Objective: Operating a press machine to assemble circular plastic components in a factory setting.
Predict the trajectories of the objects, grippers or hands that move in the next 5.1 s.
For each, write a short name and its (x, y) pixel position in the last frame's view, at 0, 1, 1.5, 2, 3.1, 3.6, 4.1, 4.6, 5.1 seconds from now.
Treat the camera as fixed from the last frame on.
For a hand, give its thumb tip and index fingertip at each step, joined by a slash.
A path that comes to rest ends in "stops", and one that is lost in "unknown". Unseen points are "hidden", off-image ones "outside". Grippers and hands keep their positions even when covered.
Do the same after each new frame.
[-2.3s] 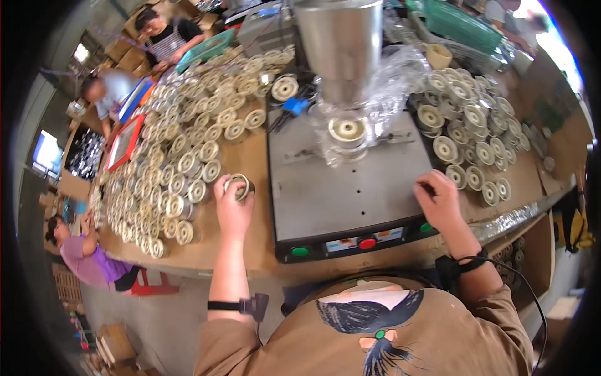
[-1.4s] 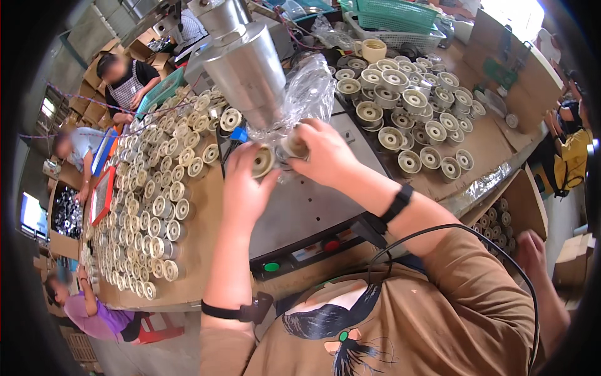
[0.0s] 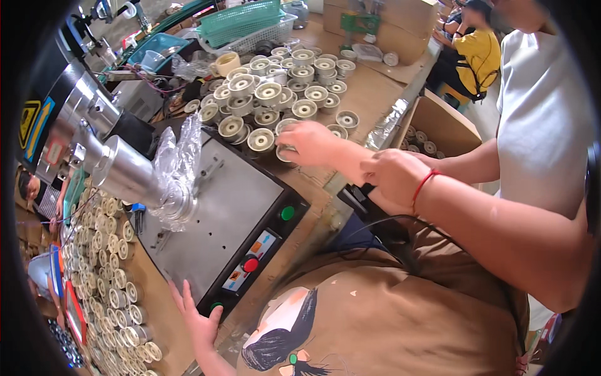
right hand: (285, 156)/(281, 145) (275, 114)/(275, 110) (309, 94)/(307, 95) (319, 99)/(318, 94) (333, 69)/(322, 77) (346, 55)/(325, 67) (317, 104)/(315, 102) (279, 137)/(277, 133) (279, 175)/(278, 170)

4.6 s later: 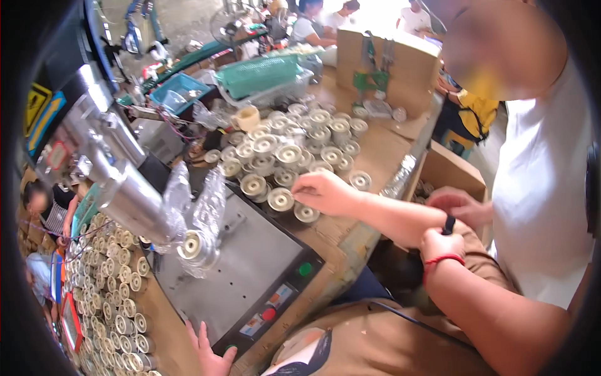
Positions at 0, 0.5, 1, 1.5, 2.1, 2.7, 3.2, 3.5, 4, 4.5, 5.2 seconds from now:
cream plastic wheel: hidden hidden hidden hidden hidden hidden hidden hidden hidden (142, 346) (164, 300)
left hand: (236, 350)/(204, 322) (231, 350)/(199, 322) (233, 349)/(200, 322) (232, 350)/(199, 323) (232, 348)/(200, 323) (211, 339)/(198, 326) (211, 338)/(197, 327) (212, 338)/(198, 326) (211, 339)/(197, 327) (171, 337)/(154, 330) (182, 301)/(157, 291)
right hand: (297, 198)/(294, 194) (295, 233)/(294, 228) (295, 259)/(295, 249) (288, 255)/(292, 246) (279, 240)/(288, 236) (278, 242)/(284, 232) (279, 242)/(284, 231) (279, 242)/(284, 232) (279, 242)/(285, 232) (290, 236)/(285, 226) (203, 258)/(194, 237)

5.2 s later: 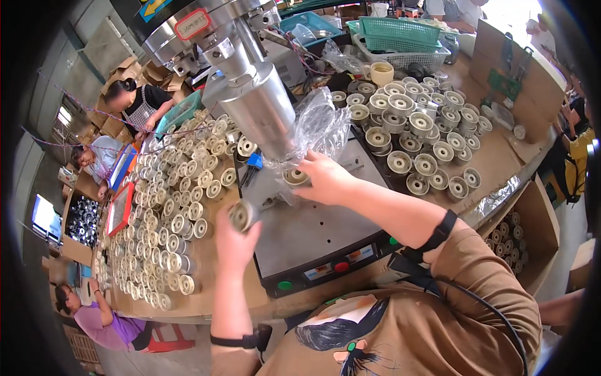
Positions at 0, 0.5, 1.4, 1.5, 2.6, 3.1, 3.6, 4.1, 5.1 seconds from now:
cream plastic wheel: (296, 175) (421, 197) stops
cream plastic wheel: (241, 216) (295, 175) (293, 175) (293, 175) (293, 175) (419, 200) (440, 195) stops
cream plastic wheel: hidden hidden hidden hidden (180, 264) (301, 169) (286, 174) (337, 176) (431, 181)
cream plastic wheel: hidden hidden hidden hidden hidden hidden hidden (184, 286) (291, 172)
left hand: (258, 223)/(236, 205) (302, 207)/(288, 173) (281, 293)/(251, 261) (282, 293)/(251, 261) (191, 267)/(174, 261) (306, 187)/(296, 159) (280, 295)/(263, 255) (199, 285)/(176, 283) (297, 207)/(281, 172)
right hand: (301, 190)/(299, 166) (418, 209)/(421, 193) (391, 246)/(380, 218) (391, 246)/(379, 218) (306, 185)/(306, 157) (424, 207)/(425, 190) (393, 240)/(384, 212) (397, 220)/(393, 205) (425, 198)/(426, 181)

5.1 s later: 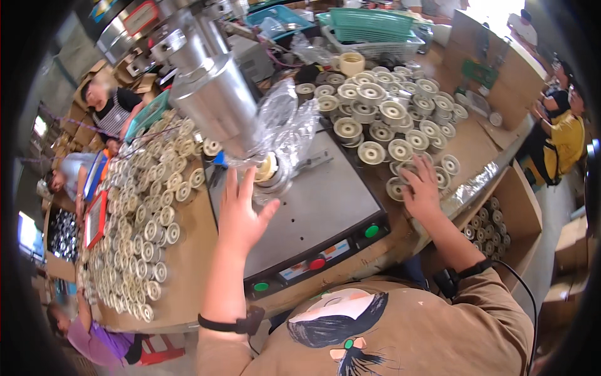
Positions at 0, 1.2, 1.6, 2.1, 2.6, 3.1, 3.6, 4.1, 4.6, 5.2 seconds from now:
cream plastic wheel: (410, 172) (423, 163) stops
cream plastic wheel: (264, 167) (284, 170) (353, 169) (401, 172) stops
cream plastic wheel: hidden (198, 261) (268, 166) (262, 170) stops
cream plastic wheel: hidden hidden hidden hidden hidden (169, 232) (169, 232) (177, 241) (189, 234) (187, 239)
left hand: (271, 203)/(254, 167) (209, 261)/(192, 254) (281, 179)/(267, 146) (257, 259)/(238, 233) (261, 294)/(240, 258) (270, 292)/(246, 257) (245, 268)/(219, 243) (188, 250)/(170, 241) (202, 240)/(189, 238) (199, 241)/(189, 247)
right hand: (404, 190)/(405, 172) (283, 186)/(288, 144) (349, 184)/(355, 159) (376, 225)/(371, 200) (370, 244)/(355, 210) (377, 234)/(361, 206) (377, 233)/(364, 203) (410, 294)/(363, 151) unknown

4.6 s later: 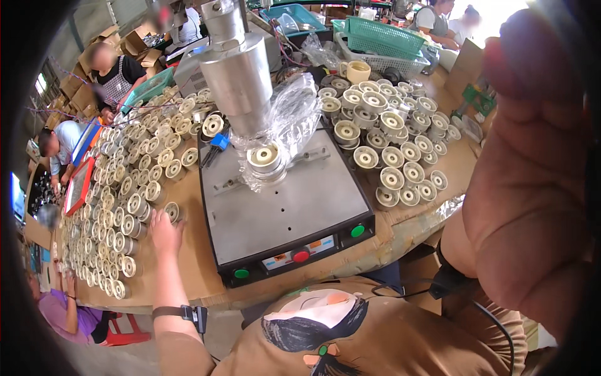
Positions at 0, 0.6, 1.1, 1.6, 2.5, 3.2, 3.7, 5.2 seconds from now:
cream plastic wheel: (264, 156) (264, 156) (304, 158) (435, 175) hidden (437, 176) stops
cream plastic wheel: (172, 212) (169, 217) (256, 160) (259, 154) hidden (281, 154) (455, 176) (451, 174)
cream plastic wheel: hidden hidden hidden hidden (122, 261) (234, 173) (269, 153) (262, 154)
left hand: (182, 222)/(170, 218) (180, 222)/(169, 227) (261, 173)/(250, 147) (244, 224)/(224, 190) (145, 258)/(127, 254) (244, 188)/(232, 161) (263, 186)/(251, 150) (237, 279)/(212, 238)

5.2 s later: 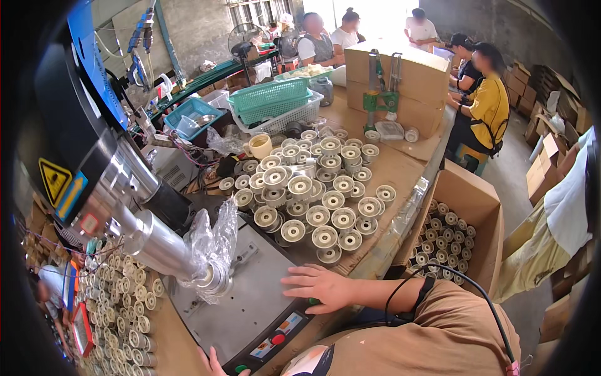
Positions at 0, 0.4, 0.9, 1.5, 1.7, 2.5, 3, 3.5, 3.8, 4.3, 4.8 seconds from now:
cream plastic wheel: (208, 275) (208, 275) (208, 275) (208, 275) (208, 275) (208, 275) (234, 268) (282, 285) (333, 233) (392, 178) hidden
cream plastic wheel: hidden hidden hidden hidden hidden (170, 361) (186, 335) (210, 298) (214, 268) stops
bunch of cream plastic wheels: hidden outside outside (159, 370) (168, 365) (182, 357) stops
left hand: (247, 371)/(210, 346) (224, 369)/(195, 352) outside outside/(137, 375) (141, 367)/(142, 362) (169, 363)/(151, 355) (205, 348)/(184, 348) (224, 303)/(200, 284) (226, 278)/(208, 257) (229, 280)/(213, 257) (254, 366)/(232, 341)
right hand: (312, 310)/(287, 293) (291, 283)/(282, 274) (297, 279)/(284, 266) (299, 280)/(284, 266) (296, 282)/(281, 267) (274, 282)/(263, 266) (239, 289)/(230, 266) (294, 301)/(279, 285) (334, 248)/(332, 227) (387, 176)/(392, 171) (335, 294)/(308, 287)

